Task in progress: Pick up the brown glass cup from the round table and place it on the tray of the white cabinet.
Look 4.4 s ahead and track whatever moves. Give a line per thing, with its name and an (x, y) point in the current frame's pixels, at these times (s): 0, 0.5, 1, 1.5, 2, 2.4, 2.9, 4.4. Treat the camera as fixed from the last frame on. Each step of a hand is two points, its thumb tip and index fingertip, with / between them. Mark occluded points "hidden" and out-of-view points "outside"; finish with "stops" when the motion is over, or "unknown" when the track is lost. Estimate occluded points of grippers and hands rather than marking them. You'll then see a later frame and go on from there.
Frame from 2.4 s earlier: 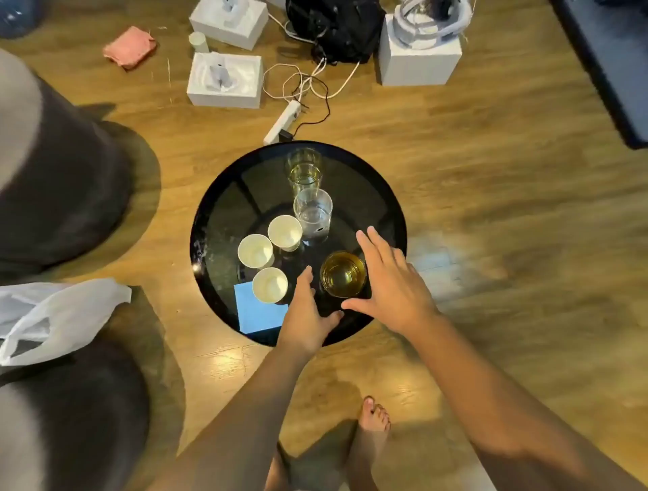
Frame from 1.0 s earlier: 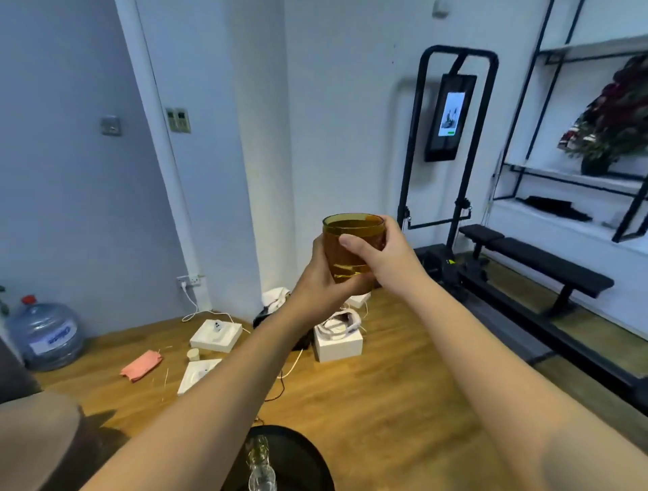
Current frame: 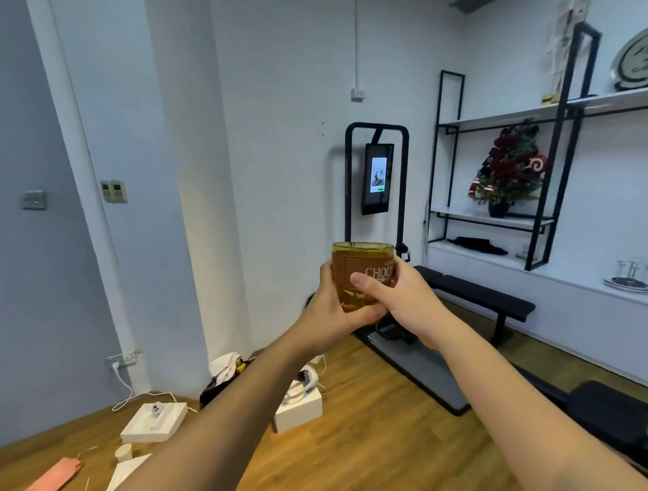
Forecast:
brown glass cup with white lettering: (362, 273) (450, 240) (635, 252) outside outside outside outside outside
left hand: (387, 303)/(353, 255) (466, 264)/(446, 228) outside/(620, 242) outside outside outside outside outside
right hand: (353, 275)/(360, 255) (439, 237)/(451, 225) (627, 248)/(634, 236) outside outside outside outside outside

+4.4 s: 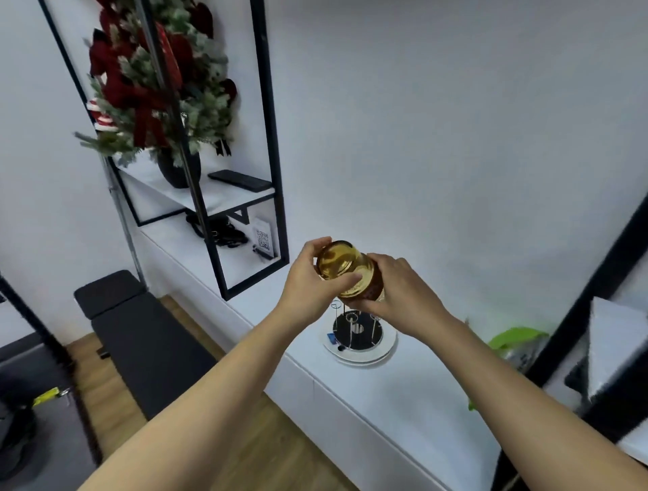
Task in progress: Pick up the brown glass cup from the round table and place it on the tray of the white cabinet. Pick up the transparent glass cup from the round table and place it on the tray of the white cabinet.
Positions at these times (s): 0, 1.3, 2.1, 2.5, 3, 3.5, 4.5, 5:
brown glass cup with white lettering: (349, 271) (354, 323) (355, 321) (351, 318) (351, 318) (351, 318) hidden hidden
left hand: (359, 277)/(333, 241) (352, 335)/(357, 313) (356, 330)/(353, 307) (350, 262)/(349, 259) (333, 149)/(311, 96) (231, 154)/(212, 134) unknown
right hand: (347, 302)/(362, 262) (346, 334)/(356, 322) (352, 330)/(366, 325) (355, 274)/(358, 277) (324, 149)/(340, 108) (233, 172)/(231, 149) unknown

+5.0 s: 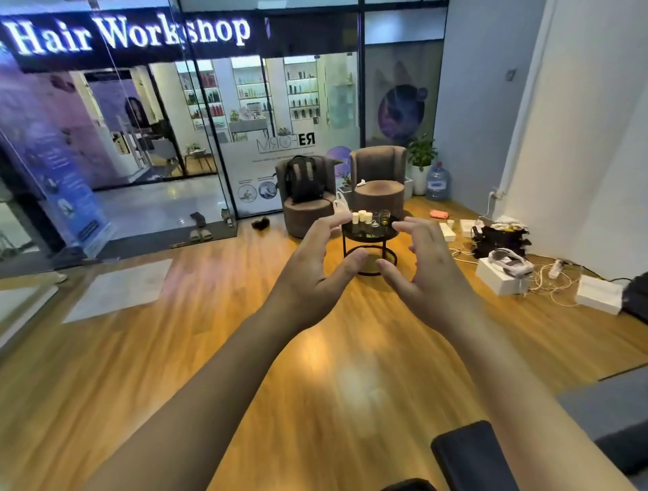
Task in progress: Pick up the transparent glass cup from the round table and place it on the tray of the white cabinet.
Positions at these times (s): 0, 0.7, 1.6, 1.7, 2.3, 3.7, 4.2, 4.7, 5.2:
clear glass cup with cartoon face: hidden hidden (374, 217) (374, 217) (374, 217) (375, 215) (375, 196) (384, 142) (392, 109)
left hand: (361, 247)/(352, 212) (323, 170)/(324, 161) (348, 164)/(348, 159) (353, 165)/(352, 159) (360, 181)/(359, 175) (377, 215)/(373, 215) (379, 199)/(375, 195) (388, 149)/(384, 144) (398, 119)/(393, 109)
right hand: (378, 260)/(394, 220) (334, 188)/(344, 172) (353, 172)/(362, 162) (357, 170)/(365, 161) (367, 177)/(373, 172) (371, 217)/(379, 214) (371, 198)/(379, 195) (379, 146)/(387, 140) (387, 106)/(396, 103)

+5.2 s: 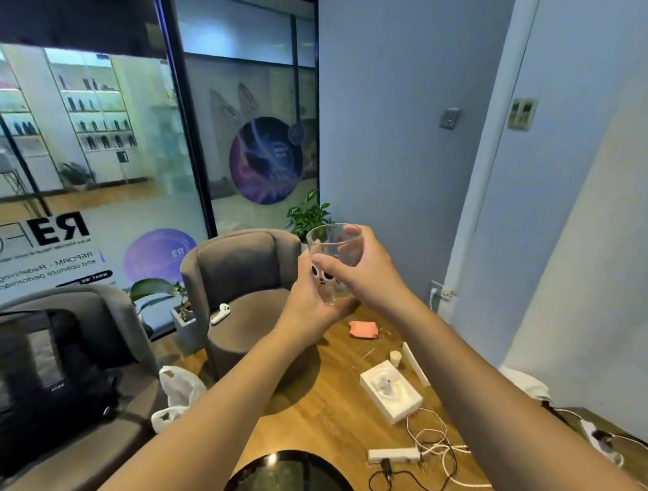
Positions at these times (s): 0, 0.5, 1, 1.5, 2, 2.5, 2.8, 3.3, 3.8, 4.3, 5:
clear glass cup with cartoon face: (335, 259) (367, 267) (487, 367) hidden hidden hidden hidden hidden hidden hidden hidden
left hand: (365, 299)/(327, 245) (396, 314)/(359, 247) (530, 463)/(467, 307) unknown
right hand: (314, 255)/(339, 225) (346, 271)/(372, 228) (471, 362)/(500, 288) unknown

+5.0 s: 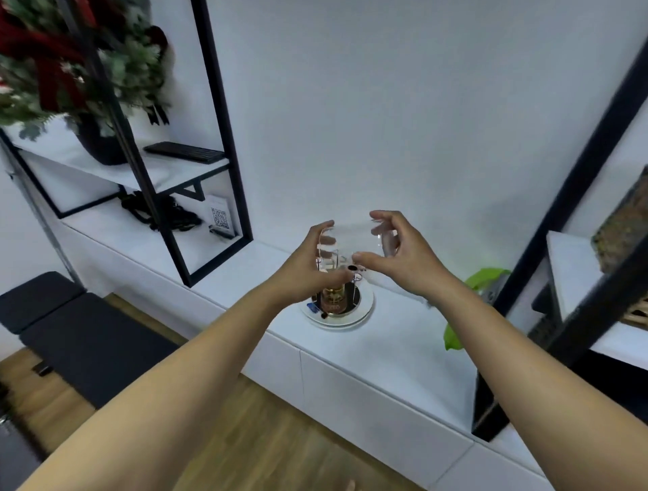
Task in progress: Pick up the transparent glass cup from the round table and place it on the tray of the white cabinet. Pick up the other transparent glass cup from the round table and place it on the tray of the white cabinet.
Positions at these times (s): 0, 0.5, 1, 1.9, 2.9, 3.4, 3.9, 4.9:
clear glass cup with cartoon face: (354, 243) (359, 211) (351, 239) (353, 258) (356, 250) (344, 246) (344, 246) hidden
left hand: (352, 273)/(334, 222) (366, 251)/(361, 220) (350, 257)/(356, 245) (347, 280)/(357, 277) (350, 262)/(355, 266) (341, 146)/(332, 120) (288, 126)/(273, 99) unknown
right hand: (355, 256)/(369, 215) (353, 238)/(363, 211) (347, 264)/(360, 244) (353, 283)/(360, 263) (348, 275)/(363, 255) (339, 158)/(359, 133) (285, 135)/(296, 105) unknown

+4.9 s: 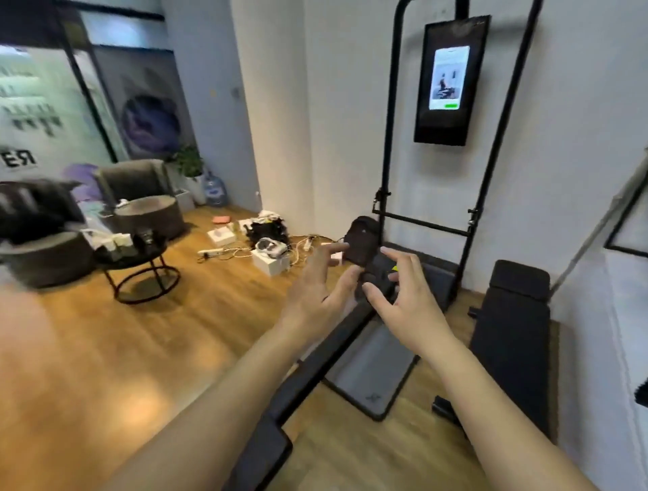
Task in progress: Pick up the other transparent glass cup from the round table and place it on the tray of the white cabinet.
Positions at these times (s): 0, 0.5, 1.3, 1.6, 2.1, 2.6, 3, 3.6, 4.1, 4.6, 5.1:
transparent yellow-tinted glass cup: hidden (155, 233) (155, 233) (155, 233) (155, 233) (155, 233) (155, 233) (155, 233) (156, 232) (158, 206) (154, 145)
left hand: (355, 265)/(348, 245) outside (34, 234)/(40, 229) (44, 209)/(53, 207) (65, 188)/(73, 187) (107, 189)/(108, 186) (127, 202)/(125, 197) (149, 227)/(145, 226) (156, 231)/(156, 229) (157, 209)/(157, 206) (155, 153)/(151, 142)
right hand: (365, 283)/(381, 247) (26, 332)/(53, 293) (49, 249)/(66, 234) (61, 225)/(76, 212) (77, 206)/(96, 192) (112, 191)/(125, 183) (128, 192)/(139, 186) (145, 217)/(156, 212) (149, 231)/(161, 224) (147, 202)/(161, 198) (142, 145)/(155, 140)

